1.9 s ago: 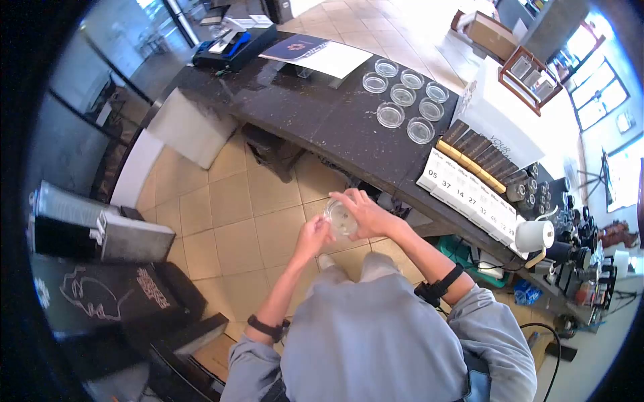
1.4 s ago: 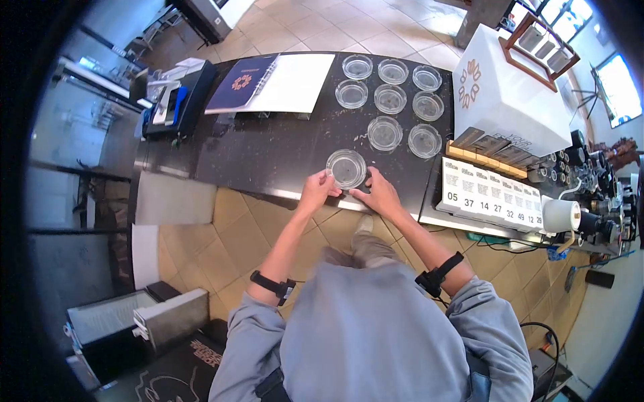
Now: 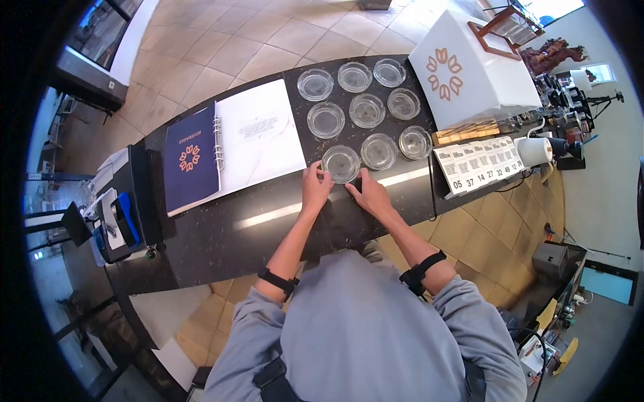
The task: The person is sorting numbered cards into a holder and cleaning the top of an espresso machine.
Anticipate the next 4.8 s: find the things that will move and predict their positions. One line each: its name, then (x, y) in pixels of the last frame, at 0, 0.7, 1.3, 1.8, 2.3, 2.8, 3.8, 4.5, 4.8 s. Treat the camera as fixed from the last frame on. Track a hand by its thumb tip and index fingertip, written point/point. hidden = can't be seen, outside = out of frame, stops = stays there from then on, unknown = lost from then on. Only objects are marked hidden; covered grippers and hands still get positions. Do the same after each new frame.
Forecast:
clear glass ashtray: (340, 164) (374, 181) hidden hidden hidden hidden hidden hidden hidden
black cloth: hidden hidden hidden (545, 368) (545, 368) (545, 368) (539, 370) (564, 360) (563, 323)
left hand: (327, 172)/(321, 163) (417, 228)/(412, 236) (447, 248)/(440, 249) (475, 239)/(470, 239) (536, 272)/(534, 271) (549, 286)/(547, 286) (542, 317)/(542, 320) (554, 324)/(551, 325) (568, 323)/(563, 326)
right hand: (349, 186)/(362, 178) (432, 291)/(428, 297) (432, 332)/(429, 331) (462, 333)/(457, 332) (502, 323)/(500, 321) (536, 321)/(533, 321) (543, 368)/(542, 373) (568, 357)/(565, 360) (566, 323)/(563, 326)

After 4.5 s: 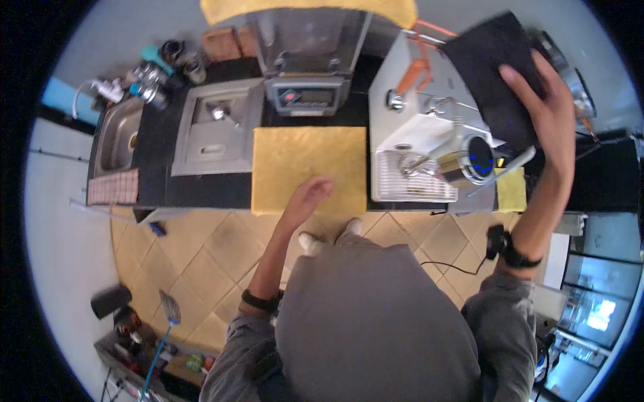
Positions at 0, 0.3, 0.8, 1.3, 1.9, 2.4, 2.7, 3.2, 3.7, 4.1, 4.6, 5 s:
black cloth: (495, 80) (330, 216) (308, 183) (305, 188) (293, 194) (294, 198) (288, 198) (233, 192) stops
yellow towel: (309, 169) (309, 169) (309, 169) (309, 169) (309, 169) (309, 169) (309, 169) (309, 169) (309, 170) (307, 174) (294, 164) (300, 150)
left hand: (327, 190)/(329, 184) (279, 186)/(316, 187) (290, 194)/(296, 182) (295, 219)/(301, 199) (288, 211)/(290, 193) (275, 203)/(269, 193) (275, 202)/(266, 193) (236, 192)/(220, 179) (268, 148)/(271, 130) (262, 151)/(262, 144) (235, 152)/(231, 146) (235, 179)/(232, 170)
right hand: (500, 74)/(498, 63) (321, 218)/(325, 200) (327, 196)/(329, 185) (326, 189)/(333, 174) (298, 190)/(300, 184) (303, 193)/(306, 179) (286, 196)/(291, 188) (270, 199)/(274, 183) (349, 149)/(347, 132) (346, 151)/(348, 143) (361, 151)/(364, 143) (374, 185)/(371, 181)

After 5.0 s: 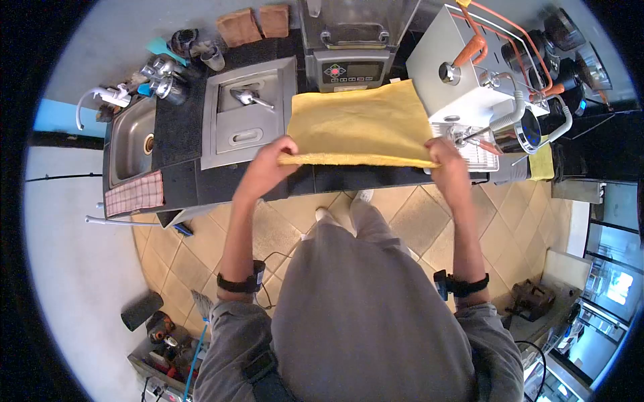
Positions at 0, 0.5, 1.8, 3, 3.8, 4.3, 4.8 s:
yellow towel: (358, 128) (353, 148) (353, 132) (327, 137) (327, 145) (325, 147) (407, 143)
left hand: (292, 164)/(289, 154) (300, 178)/(299, 168) (335, 143)/(334, 120) (299, 148)/(293, 134) (303, 160)/(297, 148) (305, 163)/(298, 148) (344, 130)/(384, 142)
right hand: (438, 159)/(437, 155) (411, 184)/(413, 176) (386, 139)/(392, 121) (310, 153)/(313, 135) (345, 151)/(355, 148) (336, 153)/(346, 137) (456, 146)/(450, 114)

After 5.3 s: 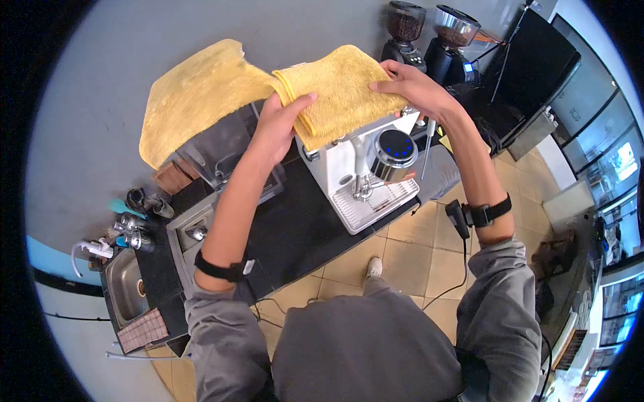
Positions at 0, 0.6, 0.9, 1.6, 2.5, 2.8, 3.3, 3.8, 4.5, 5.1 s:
yellow towel: (337, 95) (377, 84) (373, 83) (368, 83) (348, 58) (349, 59) (365, 66) (367, 92) (357, 62) (366, 82)
left hand: (313, 91)/(309, 80) (358, 80)/(339, 55) (379, 100)/(375, 86) (359, 82)/(355, 69) (340, 51)/(347, 38) (343, 56)/(354, 39) (363, 78)/(363, 64) (373, 101)/(365, 88) (320, 66)/(325, 52) (329, 77)/(339, 67)
right hand: (371, 85)/(370, 77) (392, 74)/(386, 64) (383, 69)/(377, 60) (375, 72)/(362, 63) (366, 55)/(358, 40) (370, 69)/(357, 51) (379, 58)/(370, 51) (384, 72)/(376, 71) (370, 39)/(362, 35) (381, 61)/(376, 58)

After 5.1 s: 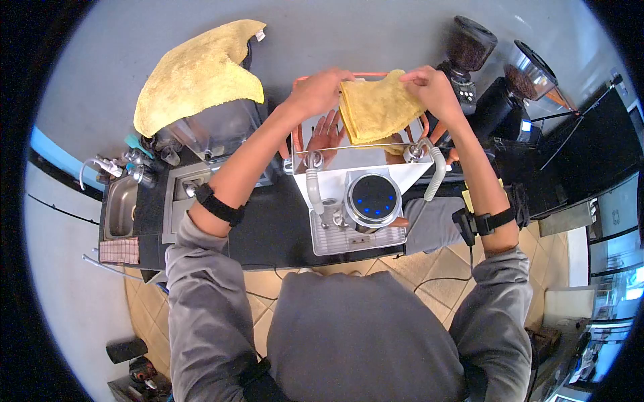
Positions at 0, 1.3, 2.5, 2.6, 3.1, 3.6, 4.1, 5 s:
yellow towel: (379, 107) (354, 92) (351, 51) (347, 45) (372, 113) (354, 111) (352, 112) (391, 111)
left hand: (334, 89)/(352, 79) (325, 64)/(334, 51) (317, 50)/(318, 35) (309, 44)/(312, 27) (346, 119)/(357, 108) (347, 132)/(358, 121) (332, 121)/(339, 117) (312, 128)/(323, 120)
right hand: (408, 85)/(405, 79) (362, 64)/(357, 52) (364, 38)/(349, 27) (374, 29)/(362, 17) (399, 106)/(391, 93) (351, 96)/(345, 66) (359, 126)/(344, 114) (376, 123)/(382, 110)

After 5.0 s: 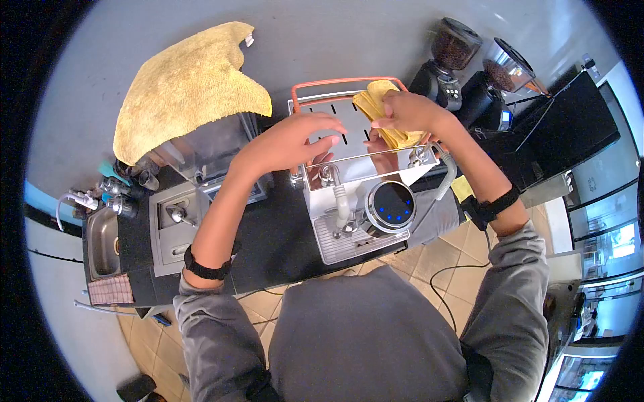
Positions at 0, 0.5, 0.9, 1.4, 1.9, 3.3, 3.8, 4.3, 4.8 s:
black cloth: hidden hidden hidden hidden hidden (208, 285) (238, 263) (261, 261) (265, 265)
left hand: (336, 143)/(343, 133) (323, 151)/(333, 141) (316, 150)/(329, 142) (305, 149)/(317, 142) (266, 161)/(278, 155) (202, 287)/(193, 288) (231, 268)/(228, 263) (252, 260)/(250, 262) (255, 262)/(258, 263)
right hand: (382, 130)/(385, 116) (372, 109)/(378, 95) (379, 108)/(383, 96) (374, 111)/(378, 94) (380, 109)/(387, 101) (267, 296)/(267, 295) (244, 265)/(244, 239) (266, 259)/(262, 242) (261, 267)/(267, 258)

